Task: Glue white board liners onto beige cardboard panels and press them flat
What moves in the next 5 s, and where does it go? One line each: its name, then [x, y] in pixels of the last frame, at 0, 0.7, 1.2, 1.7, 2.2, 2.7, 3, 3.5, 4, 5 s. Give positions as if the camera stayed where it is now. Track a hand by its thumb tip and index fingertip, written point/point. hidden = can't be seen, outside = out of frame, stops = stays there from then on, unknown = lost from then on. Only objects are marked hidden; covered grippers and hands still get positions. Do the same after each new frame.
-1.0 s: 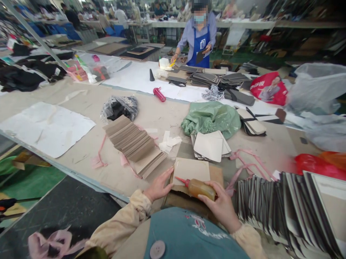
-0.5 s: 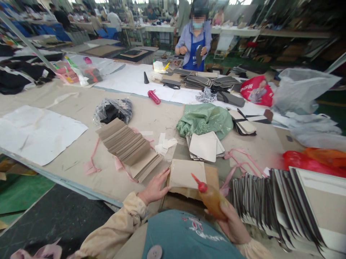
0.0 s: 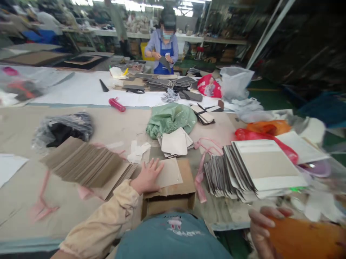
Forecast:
amber glue bottle with red nozzle: [221, 206] [262, 227] [253, 219] [243, 211] stops
beige cardboard panel: [165, 174] [165, 174] [156, 174] [142, 166] [124, 167] [123, 163] [143, 170] [151, 174] [162, 175] [169, 178]
white board liner: [174, 142] [174, 142] [174, 142] [174, 142] [174, 143] [174, 171] [173, 182] [173, 180] [170, 181] [170, 181]
left hand: [159, 191]/[163, 163] [156, 189]/[163, 165] [152, 192]/[152, 164] [142, 182]/[133, 157] [124, 184]/[109, 162] [125, 185]/[116, 154] [144, 195]/[135, 154] [152, 206]/[144, 156] [167, 204]/[174, 179] [151, 181]/[151, 185]

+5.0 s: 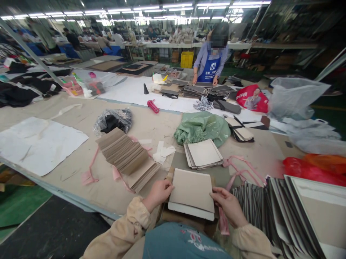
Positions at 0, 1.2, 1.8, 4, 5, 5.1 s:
beige cardboard panel: [191, 190] [191, 189] [190, 188] [187, 186] stops
left hand: [173, 186]/[172, 191] [173, 185]/[170, 187] [173, 185]/[170, 188] [184, 191]/[180, 183] [173, 185]/[169, 186] [173, 185]/[169, 186]
right hand: [211, 193]/[212, 190] [209, 190]/[211, 194] [209, 190]/[210, 192] [194, 208]/[203, 190] unknown

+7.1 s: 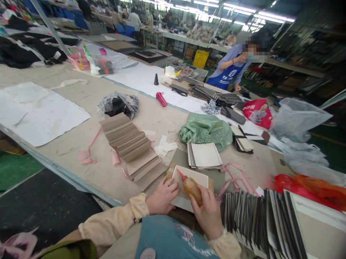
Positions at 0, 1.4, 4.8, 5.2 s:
amber glue bottle with red nozzle: [192, 189] [221, 206] hidden hidden
thin white strip: hidden hidden [166, 141] [179, 145]
left hand: [175, 210]/[182, 190] [176, 209]/[183, 191] [163, 139]/[163, 140] [177, 145]/[173, 146]
right hand: [193, 196]/[197, 185] [224, 212]/[232, 206] unknown

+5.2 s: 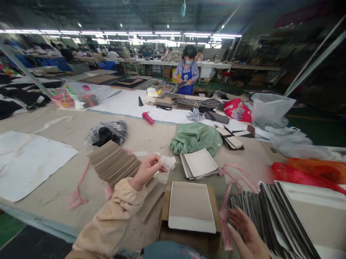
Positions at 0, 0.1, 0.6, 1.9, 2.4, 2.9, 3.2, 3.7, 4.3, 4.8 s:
thin white strip: [167, 163] [175, 172] [191, 210] [198, 213] [191, 194] [192, 188] stops
left hand: [164, 163]/[161, 164] [171, 173]/[168, 174] [176, 195]/[171, 197] [185, 213]/[180, 213] [175, 189]/[175, 189] [177, 183]/[178, 184] [178, 183]/[178, 181] [191, 218]/[187, 195] stops
right hand: [228, 223]/[233, 202] [221, 215]/[226, 192] [199, 214]/[199, 218] [207, 204]/[207, 201] [204, 194]/[205, 192] [204, 189]/[204, 187] [204, 189]/[205, 186] [203, 189]/[206, 184] [203, 189]/[207, 180] [202, 189]/[208, 180]

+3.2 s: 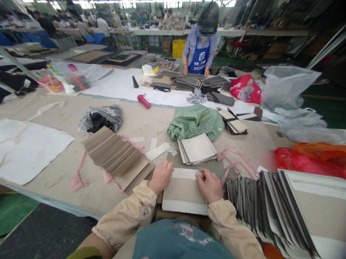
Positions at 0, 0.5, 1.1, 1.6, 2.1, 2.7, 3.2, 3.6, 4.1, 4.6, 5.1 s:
left hand: [172, 169]/[172, 167] [184, 202]/[182, 181] [184, 202]/[181, 179] [183, 201]/[181, 180] stops
right hand: [199, 175]/[200, 173] [199, 175]/[202, 170] [198, 175]/[203, 167] [197, 175]/[204, 167] [186, 189]/[186, 175] [188, 189]/[191, 174] [188, 189]/[192, 174] [188, 188]/[192, 174] [188, 187]/[192, 173] [185, 190]/[187, 174] [191, 188]/[195, 173]

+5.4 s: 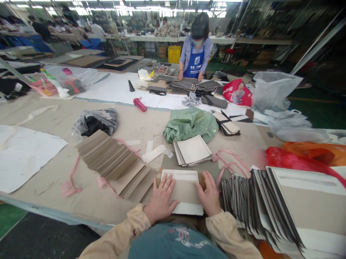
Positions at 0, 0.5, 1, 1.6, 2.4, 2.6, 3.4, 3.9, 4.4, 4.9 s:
beige cardboard panel: [182, 191] [181, 194] [184, 205] [196, 227] [195, 230] [195, 229] [195, 228] [196, 226] [196, 225] [197, 223]
white board liner: [182, 194] [181, 196] [184, 208] [195, 230] [195, 233] [194, 232] [195, 231] [196, 230] [196, 228] [196, 225]
thin white strip: [180, 176] [180, 177] [189, 183] [198, 197] [197, 200] [196, 199] [195, 200] [195, 199] stops
left hand: [177, 201]/[176, 181] [175, 203]/[175, 182] [162, 175]/[167, 170] [177, 186]/[179, 186] [179, 188]/[179, 186] [179, 182]/[179, 184] [180, 184]/[176, 185] [176, 181]/[179, 184] [178, 192]/[182, 190] [180, 192]/[183, 189]
right hand: [199, 183]/[203, 171] [194, 184]/[196, 182] [209, 196]/[208, 193] [222, 216]/[220, 209] [221, 217]/[219, 212] [220, 217]/[218, 212] [219, 218]/[217, 212] [219, 216]/[217, 212] [219, 214]/[217, 210] [218, 205]/[212, 197]

